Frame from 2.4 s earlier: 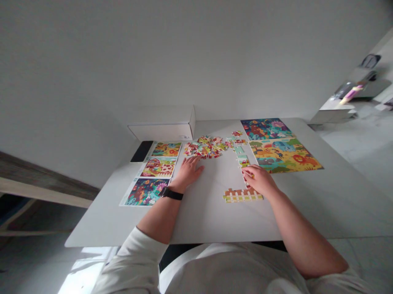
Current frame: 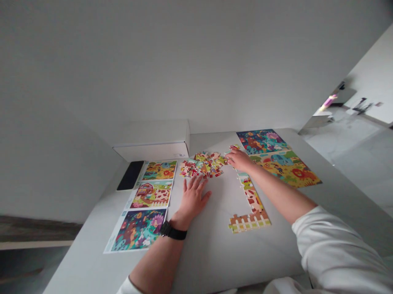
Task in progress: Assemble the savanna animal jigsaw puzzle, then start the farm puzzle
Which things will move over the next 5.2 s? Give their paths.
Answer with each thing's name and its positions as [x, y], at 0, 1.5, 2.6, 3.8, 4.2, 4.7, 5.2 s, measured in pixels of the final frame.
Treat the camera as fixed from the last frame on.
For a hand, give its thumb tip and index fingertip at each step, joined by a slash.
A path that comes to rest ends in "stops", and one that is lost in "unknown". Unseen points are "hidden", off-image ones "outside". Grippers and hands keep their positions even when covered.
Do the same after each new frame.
pale green puzzle piece: [227, 156] [251, 166] [238, 164] [238, 176] stops
left hand: [207, 192]/[209, 180] [209, 191]/[211, 181] [223, 189]/[226, 180] [236, 182]/[239, 172] [231, 180]/[234, 175] stops
right hand: [229, 160]/[225, 158] [250, 164]/[250, 160] [234, 169]/[239, 164] [241, 171]/[238, 165] [242, 166]/[240, 162] stops

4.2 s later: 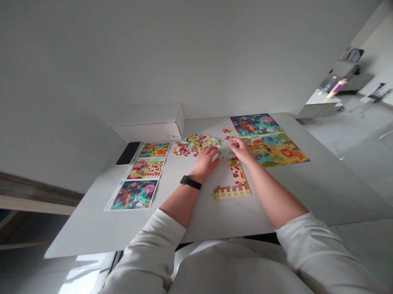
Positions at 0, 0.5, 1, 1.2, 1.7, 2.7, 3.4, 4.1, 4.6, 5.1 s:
pale green puzzle piece: [216, 140] [216, 140] [216, 140] [216, 140] [216, 140] [216, 140] [216, 140] [216, 140] [215, 140] [219, 148]
left hand: [218, 158]/[221, 154] [219, 160]/[222, 157] [219, 160]/[222, 157] [219, 160]/[224, 156] [225, 165]/[227, 160] [209, 160]/[213, 154] [211, 156]/[216, 155] [204, 165]/[202, 162] [206, 163]/[204, 161] [207, 152]/[205, 146]
right hand: [229, 146]/[228, 142] [233, 147]/[229, 145] [232, 148]/[228, 146] [232, 148]/[228, 146] [232, 148]/[227, 146] [233, 146]/[229, 145] [233, 148]/[228, 146] [227, 143]/[226, 143] [218, 143]/[217, 138] [220, 148]/[221, 143]

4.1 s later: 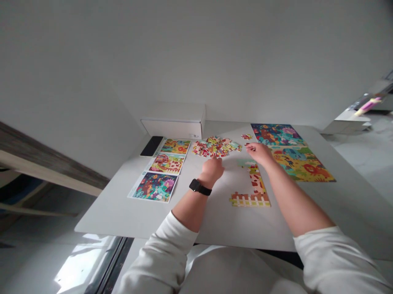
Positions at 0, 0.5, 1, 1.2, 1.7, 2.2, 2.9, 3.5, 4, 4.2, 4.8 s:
pale green puzzle piece: [235, 145] [235, 145] [241, 153] [238, 160] [237, 157] [239, 158] [239, 160] stops
left hand: [222, 168]/[220, 165] [225, 166]/[222, 164] [228, 155]/[226, 149] [230, 156]/[228, 151] [231, 156]/[227, 151] [231, 163]/[233, 153] [231, 165]/[235, 160] [229, 165]/[233, 162] [233, 169]/[236, 165] stops
right hand: [247, 149]/[245, 149] [236, 148]/[236, 142] [241, 154]/[242, 148] [239, 160]/[240, 154] [241, 158]/[240, 154] [243, 158]/[242, 153] [245, 156]/[244, 152] [247, 156]/[245, 152] [247, 155]/[245, 152] [248, 156]/[246, 152] [258, 160]/[255, 155]

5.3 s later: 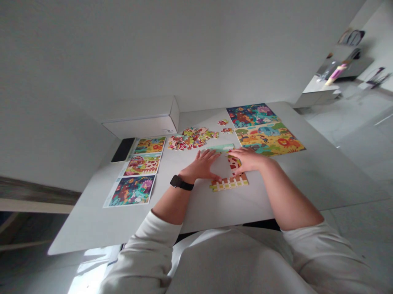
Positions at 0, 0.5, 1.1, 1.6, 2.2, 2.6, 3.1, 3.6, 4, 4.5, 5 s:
pale green puzzle piece with colorful edge: hidden hidden hidden hidden hidden hidden hidden [180, 135] [178, 137] [190, 138] [196, 140]
left hand: [220, 180]/[220, 154] [224, 181]/[224, 154] [216, 155]/[218, 150] [208, 155]/[209, 154] [173, 150]/[171, 143] [182, 153]/[178, 145] [183, 155]/[182, 147] [178, 154]/[176, 147] [176, 154]/[177, 146] [178, 152]/[174, 144] [175, 151]/[173, 143]
right hand: [235, 175]/[226, 155] [238, 175]/[229, 155] [230, 153]/[226, 150] [224, 162]/[222, 162] [224, 159]/[222, 160] [224, 157]/[220, 159] [219, 146]/[215, 146] [183, 137]/[181, 137] [181, 138]/[179, 136] [195, 137]/[191, 136] [200, 138]/[196, 139]

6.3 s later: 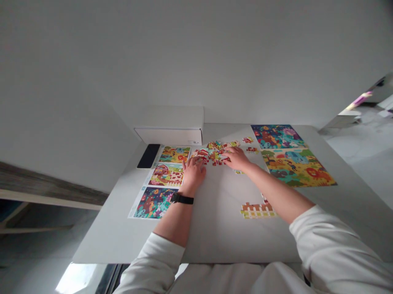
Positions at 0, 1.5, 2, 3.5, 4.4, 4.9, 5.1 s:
pale green and red puzzle piece: hidden [219, 155] [215, 154] [243, 153] [243, 172] [233, 169] [229, 168]
left hand: [203, 167]/[205, 161] [215, 177]/[219, 171] [217, 179]/[221, 173] [213, 173]/[216, 163] [236, 178]/[242, 171] [229, 173]/[233, 168] [223, 173]/[229, 168]
right hand: [224, 160]/[221, 156] [236, 161]/[232, 157] [214, 155]/[213, 152] [244, 154]/[245, 149] [245, 170]/[243, 166] [251, 164]/[249, 161] [253, 163]/[251, 160]

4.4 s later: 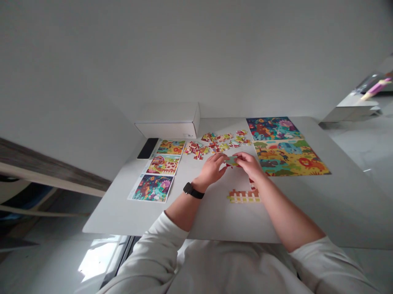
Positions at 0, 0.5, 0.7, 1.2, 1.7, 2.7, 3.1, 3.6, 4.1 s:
pale green and red puzzle piece: [232, 161] [223, 159] [221, 159] [220, 159] [223, 157] [224, 157] [225, 157] [224, 159] [222, 160]
left hand: [225, 167]/[230, 160] [219, 163]/[222, 158] [215, 163]/[220, 159] [216, 163]/[222, 161] [223, 167]/[227, 163] [235, 191]/[234, 167] [236, 195]/[237, 168] [239, 191]/[238, 168] [231, 172]/[235, 171]
right hand: [233, 159]/[233, 156] [239, 153]/[238, 151] [241, 152]/[241, 150] [241, 153]/[240, 152] [255, 158]/[254, 154] [253, 171]/[251, 162] [253, 171]/[251, 162] [254, 168]/[251, 160] [237, 171]/[235, 172]

